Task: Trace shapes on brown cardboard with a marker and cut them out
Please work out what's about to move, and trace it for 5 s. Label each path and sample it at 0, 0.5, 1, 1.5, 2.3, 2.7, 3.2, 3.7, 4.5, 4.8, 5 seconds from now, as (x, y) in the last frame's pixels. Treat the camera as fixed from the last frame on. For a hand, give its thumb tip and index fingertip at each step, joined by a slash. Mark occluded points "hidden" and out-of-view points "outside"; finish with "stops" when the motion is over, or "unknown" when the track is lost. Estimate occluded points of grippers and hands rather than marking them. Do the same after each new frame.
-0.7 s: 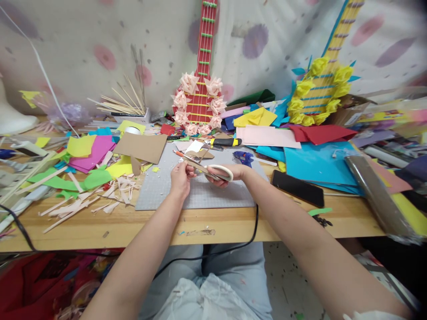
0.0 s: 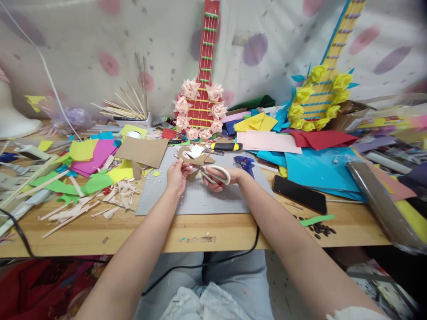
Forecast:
white-handled scissors: (206, 172) (209, 175) (209, 174) (213, 175) (211, 175) (215, 175) (215, 174) (213, 176) (215, 176) stops
left hand: (182, 159)/(184, 162) (184, 161)/(183, 167) (186, 162)/(184, 167) (189, 164)/(187, 166) stops
right hand: (204, 168)/(208, 185) (206, 184)/(213, 186) (208, 184)/(213, 184) (213, 183)/(219, 180) (209, 182)/(217, 177) (212, 182)/(219, 180) (212, 182)/(219, 181) (210, 183)/(217, 182) (213, 183)/(219, 181) stops

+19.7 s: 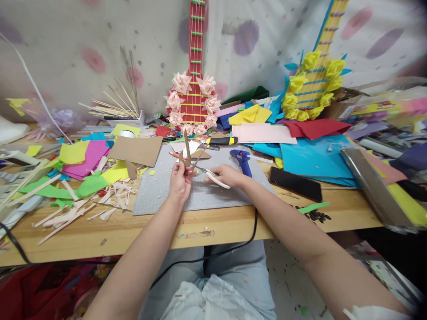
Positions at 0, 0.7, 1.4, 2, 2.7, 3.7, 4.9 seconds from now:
white-handled scissors: (208, 172) (206, 173) (213, 159) (212, 155) (210, 157) (211, 157) (209, 166)
curved brown cardboard cutout: (187, 158) (185, 158) (178, 161) (189, 161) (191, 161) (194, 162) (179, 161)
left hand: (184, 160)/(183, 166) (184, 159)/(183, 166) (188, 168)/(182, 171) (196, 166)/(193, 167) (195, 166)/(192, 170) (196, 172)/(194, 168) (184, 166)/(181, 163)
right hand: (205, 181)/(210, 182) (202, 180)/(209, 180) (204, 165)/(207, 166) (197, 164)/(205, 161) (198, 168)/(203, 165) (203, 165)/(206, 164) (213, 170)/(217, 168)

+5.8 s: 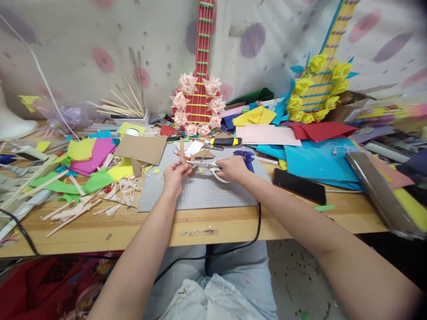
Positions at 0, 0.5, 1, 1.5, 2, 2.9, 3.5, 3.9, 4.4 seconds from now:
left hand: (189, 165)/(187, 162) (187, 164)/(187, 162) (189, 166)/(187, 161) (188, 165)/(187, 162) (187, 164)/(183, 164) (183, 160)/(187, 161) stops
right hand: (216, 171)/(220, 169) (211, 171)/(217, 168) (213, 172)/(218, 170) (211, 172)/(217, 171) (213, 171)/(218, 168) (214, 172)/(218, 169) (215, 171)/(220, 167) (214, 172)/(218, 169) (208, 168)/(213, 169)

